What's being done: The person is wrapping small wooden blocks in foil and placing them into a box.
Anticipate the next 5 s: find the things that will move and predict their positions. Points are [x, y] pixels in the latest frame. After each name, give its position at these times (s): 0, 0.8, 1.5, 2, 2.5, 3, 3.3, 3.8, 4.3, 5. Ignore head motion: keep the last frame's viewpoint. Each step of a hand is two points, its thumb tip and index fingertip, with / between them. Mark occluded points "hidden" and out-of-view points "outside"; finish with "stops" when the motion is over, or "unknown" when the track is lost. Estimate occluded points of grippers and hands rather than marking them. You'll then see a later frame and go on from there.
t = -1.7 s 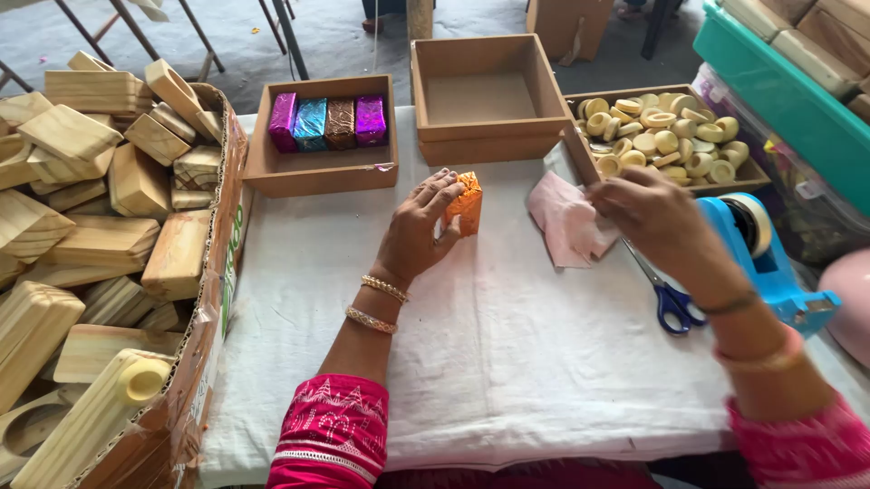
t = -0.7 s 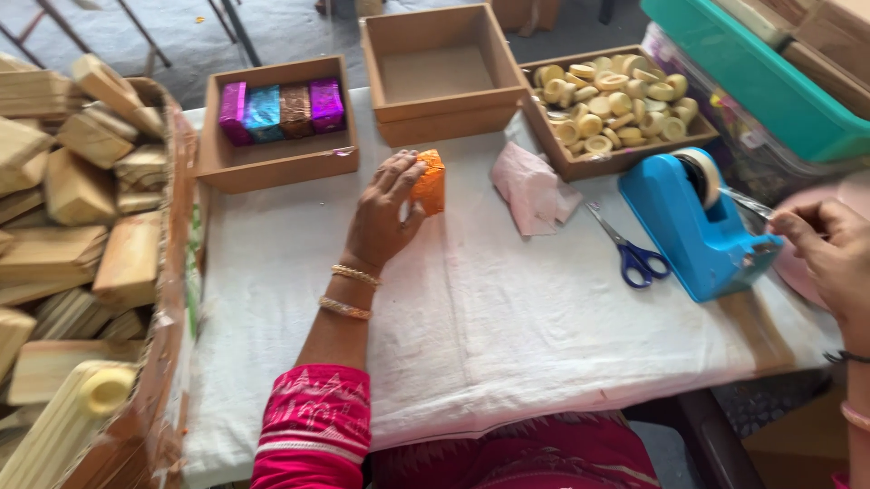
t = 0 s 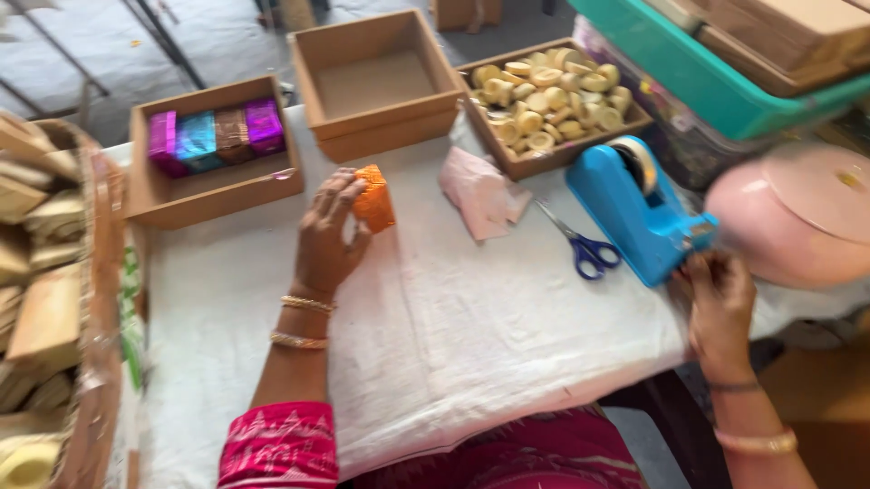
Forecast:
orange foil-wrapped block: [372, 200] [264, 235] [265, 233] [262, 225] [285, 194] [330, 169] [292, 190] [175, 171] [105, 115] outside
left hand: [355, 217]/[357, 180] [362, 210]/[363, 188] [365, 210]/[361, 195] [366, 208]/[359, 191] [377, 210]/[353, 185] [356, 212]/[318, 157] [357, 199]/[346, 176] [291, 200]/[301, 193] [321, 201]/[328, 202] [327, 197]/[331, 205]
right hand: [695, 258]/[700, 260] [369, 175]/[380, 180] [369, 186]/[377, 174] [378, 194]/[373, 183] [416, 162]/[407, 166] [417, 178]/[408, 156] [403, 192]/[394, 170] [362, 154]/[352, 161] [251, 101]/[255, 114] [235, 103]/[245, 111]

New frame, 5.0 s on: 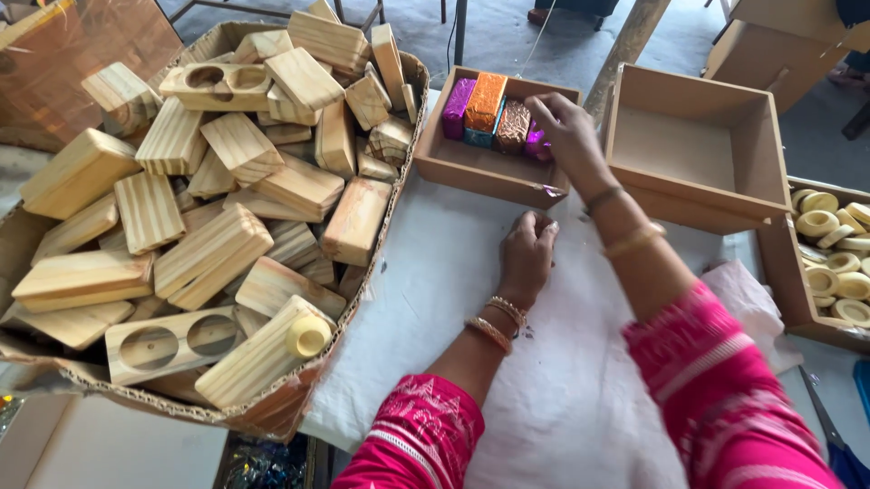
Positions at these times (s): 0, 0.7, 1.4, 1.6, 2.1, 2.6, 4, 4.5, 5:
pale pink cloth: [748, 307] [748, 307] [704, 318] [707, 323] [730, 323] [654, 229] [742, 222] [691, 248] [698, 257]
two-hole wooden block with swivel lid: [148, 212] [148, 212] [118, 207] [202, 208] [802, 286] [710, 242] [726, 266] [653, 238] [698, 258]
left hand: [553, 221]/[549, 229] [582, 328]/[575, 279] [218, 257]/[180, 201] [238, 207]/[187, 168] [647, 224]/[656, 195] [596, 213]/[587, 205] [609, 244]/[638, 252] [571, 237]/[593, 230] [588, 225]/[614, 244]
right hand: [531, 101]/[528, 109] [634, 261]/[638, 264] [669, 301]/[668, 268] [675, 288]/[673, 271] [663, 264]/[670, 211] [587, 272]/[617, 231] [668, 259]/[666, 233] [636, 274]/[642, 247] [688, 252]/[680, 229]

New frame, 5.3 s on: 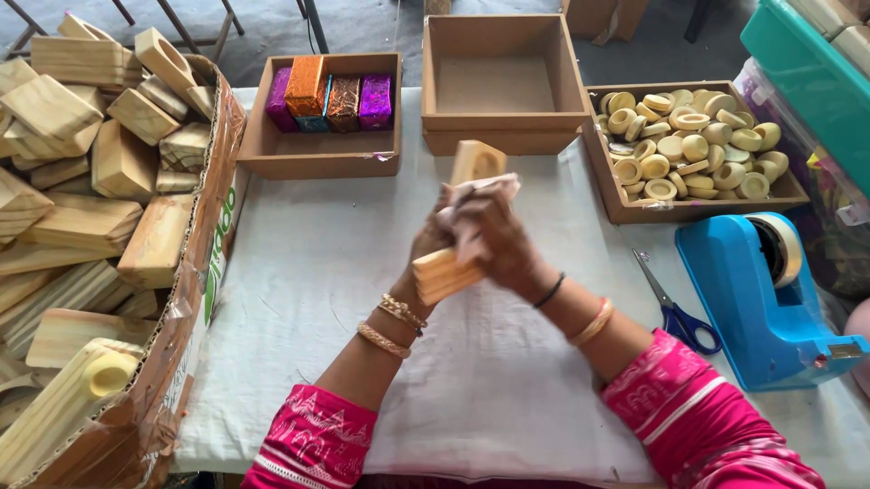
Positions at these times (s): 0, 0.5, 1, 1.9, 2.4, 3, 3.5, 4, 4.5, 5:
pale pink cloth: [476, 211] [528, 223] [551, 229] [572, 222] [562, 225] [481, 219] [540, 187] [574, 213] stops
two-hole wooden block with swivel lid: [466, 204] [467, 228] [473, 236] stops
small round wooden cup: hidden hidden hidden [555, 169] [473, 211] [446, 211] [447, 218] [455, 214] stops
small round wooden cup: hidden hidden hidden hidden hidden hidden hidden hidden [673, 117] [472, 213]
left hand: [441, 187]/[495, 189] [405, 180]/[442, 195] [415, 206]/[388, 177] [479, 217]/[484, 188] [463, 218]/[471, 190] [462, 211]/[469, 186] [452, 211]/[449, 199] [441, 203]/[443, 198] [451, 208]/[452, 201] [438, 187]/[479, 189]
right hand: [464, 243]/[458, 212] [497, 212]/[493, 206] [564, 233]/[531, 191] [556, 168]/[567, 151] [546, 227]/[536, 208] [475, 217]/[472, 197] [526, 177]/[548, 166] [671, 136]/[676, 114] [665, 122]/[668, 101] [508, 215]/[509, 184]

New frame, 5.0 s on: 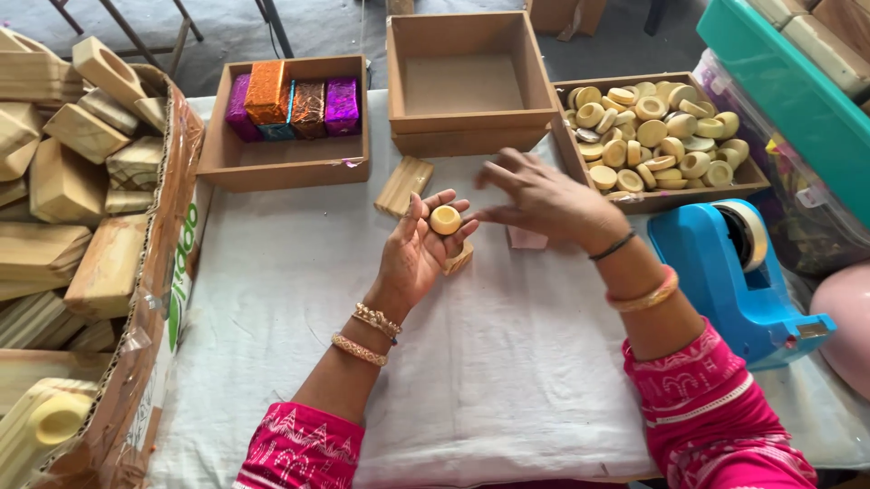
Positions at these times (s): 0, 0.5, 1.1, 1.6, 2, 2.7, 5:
pale pink cloth: [527, 234] [426, 207] [479, 210] [523, 197] [559, 219] stops
two-hole wooden block with swivel lid: [454, 255] [454, 255] [454, 255] [454, 255] [438, 230] [441, 222] hidden
small round wooden cup: [444, 219] [435, 217] [425, 215] [452, 241] [449, 241] [461, 229] hidden
left hand: [407, 194]/[450, 194] [391, 190]/[438, 184] [429, 203]/[437, 187] [451, 234]/[453, 228] [405, 204]/[383, 178] [423, 228]/[425, 194] outside
right hand: [481, 220]/[480, 187] [436, 232]/[418, 214] [460, 203]/[466, 179] [506, 207]/[510, 183] [447, 276]/[467, 234] [466, 254]/[465, 191] unknown

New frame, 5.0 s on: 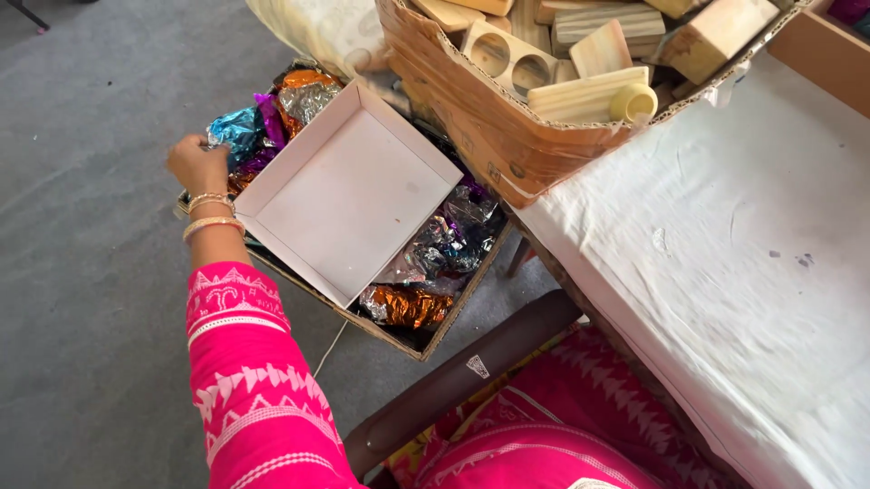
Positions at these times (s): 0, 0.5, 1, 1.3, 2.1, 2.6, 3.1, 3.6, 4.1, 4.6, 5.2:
blue and silver foil sheet: [235, 133] [258, 119] outside outside outside outside outside outside outside outside outside
left hand: [223, 142]/[197, 141] [211, 124]/[201, 106] outside outside outside outside outside outside outside outside outside

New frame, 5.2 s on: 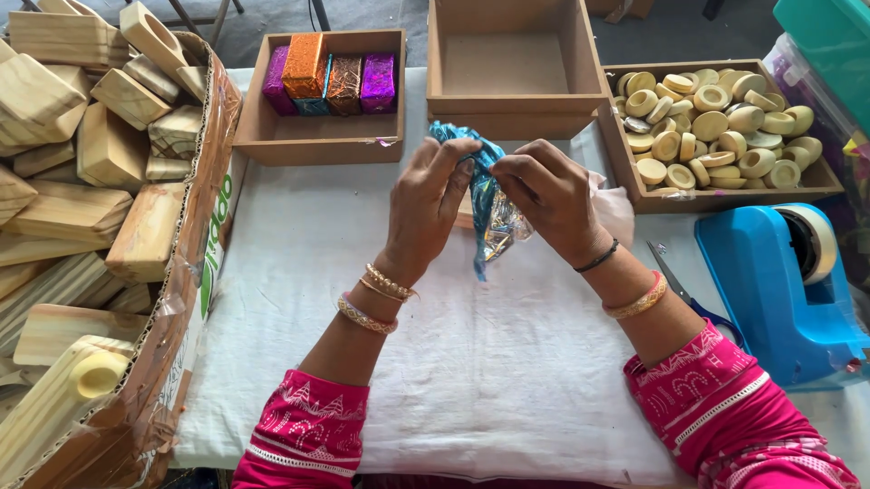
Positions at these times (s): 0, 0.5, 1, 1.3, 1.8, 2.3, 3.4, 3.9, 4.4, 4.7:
blue and silver foil sheet: [487, 190] [485, 187] [485, 201] [472, 216] [466, 224] [467, 218] [471, 199] [476, 221] [477, 232] [480, 239]
left hand: [472, 163]/[475, 139] [483, 177]/[474, 163] [469, 170]/[459, 136] [466, 181]/[470, 137] [469, 194]/[478, 154] [460, 184]/[464, 149] [428, 159]/[426, 149] [450, 163]/[432, 135] [452, 168]/[438, 164] [461, 180]/[456, 156]
right hand: [495, 175]/[499, 165] [499, 173]/[504, 161] [496, 180]/[491, 162] [486, 191]/[474, 174] [483, 214]/[483, 201] [476, 207]/[484, 194] [490, 173]/[515, 149] [489, 172]/[490, 151] [492, 165]/[492, 156] [481, 176]/[484, 168]

